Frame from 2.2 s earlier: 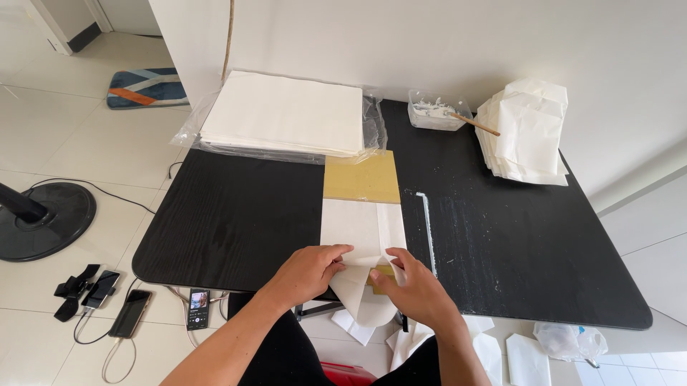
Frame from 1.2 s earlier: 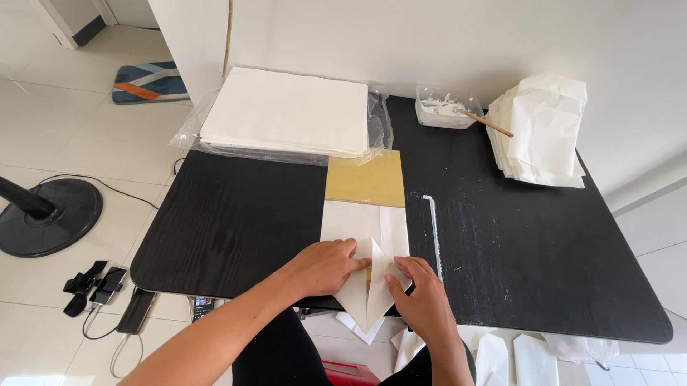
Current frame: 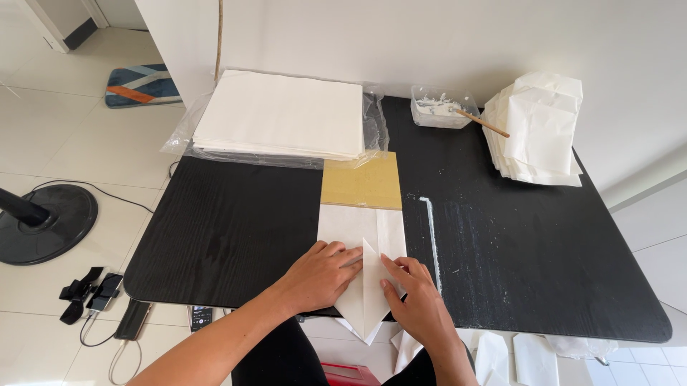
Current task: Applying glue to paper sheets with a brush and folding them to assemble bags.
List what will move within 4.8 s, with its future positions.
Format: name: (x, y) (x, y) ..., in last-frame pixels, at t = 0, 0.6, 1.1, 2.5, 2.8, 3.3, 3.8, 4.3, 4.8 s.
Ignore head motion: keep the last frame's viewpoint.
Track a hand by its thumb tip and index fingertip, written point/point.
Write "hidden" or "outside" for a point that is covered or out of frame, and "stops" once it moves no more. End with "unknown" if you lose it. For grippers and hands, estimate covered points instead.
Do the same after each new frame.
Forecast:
left hand: (354, 279)/(362, 265) (356, 276)/(362, 269) (366, 259)/(376, 258) (361, 287)/(359, 249) (364, 298)/(359, 247) (358, 298)/(362, 232) (357, 300)/(355, 263) (359, 312)/(357, 263) (366, 317)/(359, 266)
right hand: (386, 284)/(382, 256) (382, 272)/(384, 247) (385, 268)/(384, 247) (369, 243)/(375, 234) (364, 240)/(376, 234) (394, 273)/(390, 258) (382, 299)/(387, 276) (385, 311)/(387, 276) (370, 317)/(384, 278)

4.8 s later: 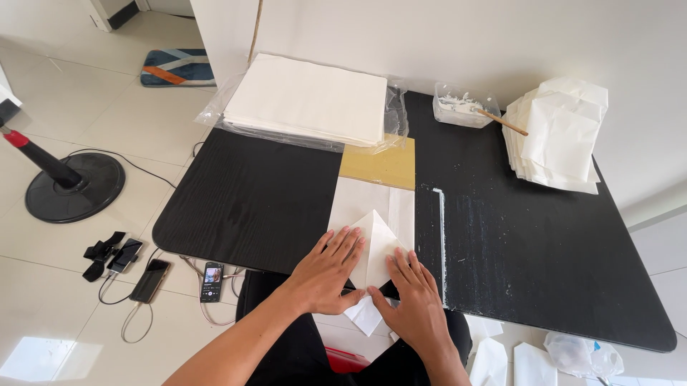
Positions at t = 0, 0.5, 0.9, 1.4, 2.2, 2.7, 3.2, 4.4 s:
left hand: (368, 291)/(365, 240) (361, 294)/(369, 254) (359, 277)/(360, 270) (357, 265)/(351, 269) (371, 259)/(357, 227) (362, 244)/(360, 230) (356, 237)/(360, 235) (367, 260)/(366, 262)
right hand: (372, 291)/(388, 256) (371, 298)/(364, 287) (372, 279)/(370, 268) (375, 271)/(374, 265) (370, 253)/(389, 236) (385, 245)/(385, 236) (388, 250)/(387, 243) (386, 260)/(383, 246)

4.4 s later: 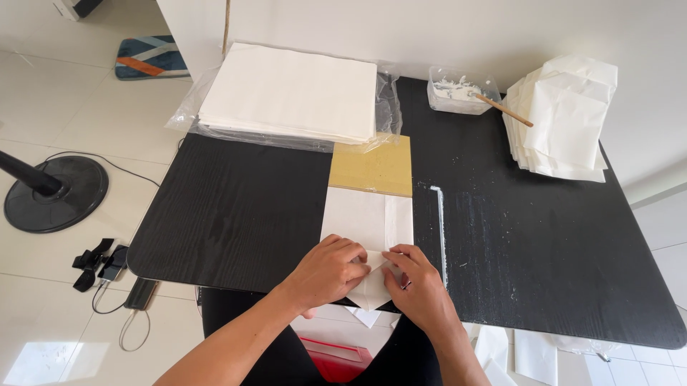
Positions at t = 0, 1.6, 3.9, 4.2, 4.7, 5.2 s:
wooden-handled glue brush: (501, 108) (501, 108) (561, 81) (561, 141) (467, 211) (446, 209)
left hand: (365, 273)/(364, 274) (369, 267)/(369, 247) unknown
right hand: (386, 272)/(382, 256) (377, 266)/(388, 255) (612, 65)/(588, 74) (562, 138)/(546, 141) (460, 216)/(451, 220) (436, 209)/(431, 215)

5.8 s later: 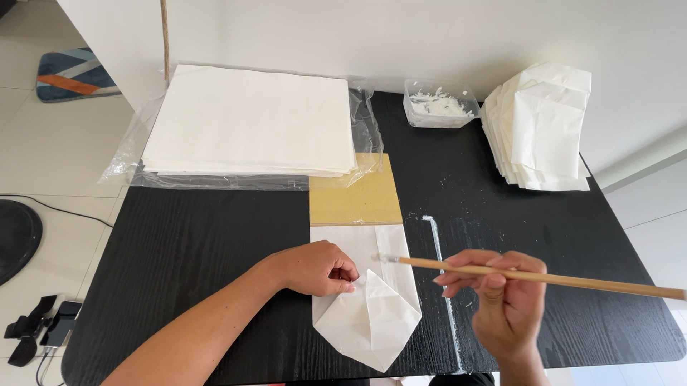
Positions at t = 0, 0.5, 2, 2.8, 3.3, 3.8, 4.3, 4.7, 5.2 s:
wooden-handled glue brush: (521, 276) (479, 277) (493, 303) (520, 331) (410, 354) (415, 342) (458, 343) (451, 359) (409, 352)
left hand: (351, 291)/(353, 292) (353, 286)/(353, 294) (353, 287)/(352, 295) (351, 284)/(340, 296) (361, 279)/(341, 295) (367, 261)/(334, 289) (367, 260)/(342, 293) (367, 260)/(339, 290) (365, 257)/(360, 293)
right hand: (495, 276)/(488, 267) (448, 286)/(445, 285) (460, 296)/(463, 298) (485, 317)/(483, 323) (408, 352)/(409, 360) (423, 347)/(427, 345) (460, 333)/(457, 342) (439, 375)/(435, 345) (411, 353)/(399, 354)

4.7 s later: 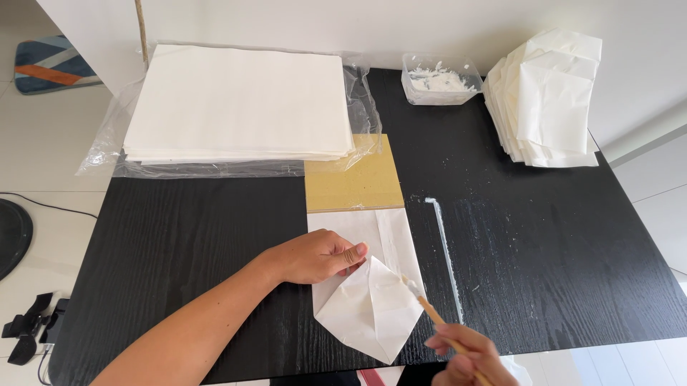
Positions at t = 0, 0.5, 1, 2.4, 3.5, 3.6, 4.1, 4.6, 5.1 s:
wooden-handled glue brush: (459, 346) (417, 343) (460, 340) (433, 340) (435, 339) (448, 337) (455, 332) (462, 329) (404, 342)
left hand: (368, 248)/(340, 281) (367, 244)/(363, 282) (366, 243)/(368, 275) (362, 238)/(372, 279) stops
right hand: (447, 363)/(442, 332) (420, 346)/(406, 345) (462, 346)/(455, 339) (438, 349)/(419, 338) (447, 337)/(426, 349) (458, 342)/(453, 344) (461, 337)/(455, 344) (470, 335)/(471, 339) (412, 365)/(408, 370)

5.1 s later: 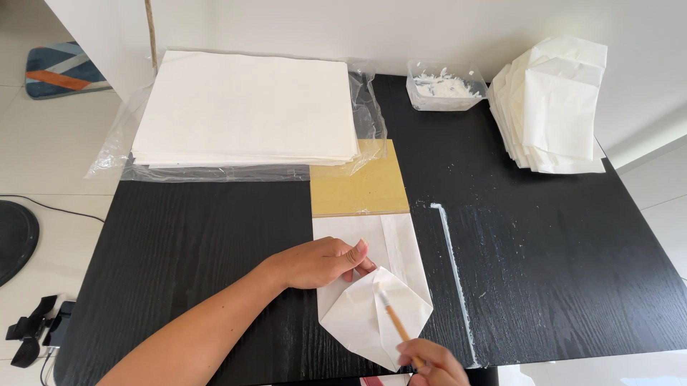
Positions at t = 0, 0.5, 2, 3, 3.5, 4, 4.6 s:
wooden-handled glue brush: (409, 346) (463, 346) (447, 346) (468, 345) (406, 348) (463, 344) (412, 349)
right hand: (417, 370)/(413, 374) (473, 347)/(460, 356) (453, 346)/(447, 344) (477, 347)/(475, 348) (418, 360)/(412, 369) (474, 348)/(473, 348) (429, 361)/(405, 370)

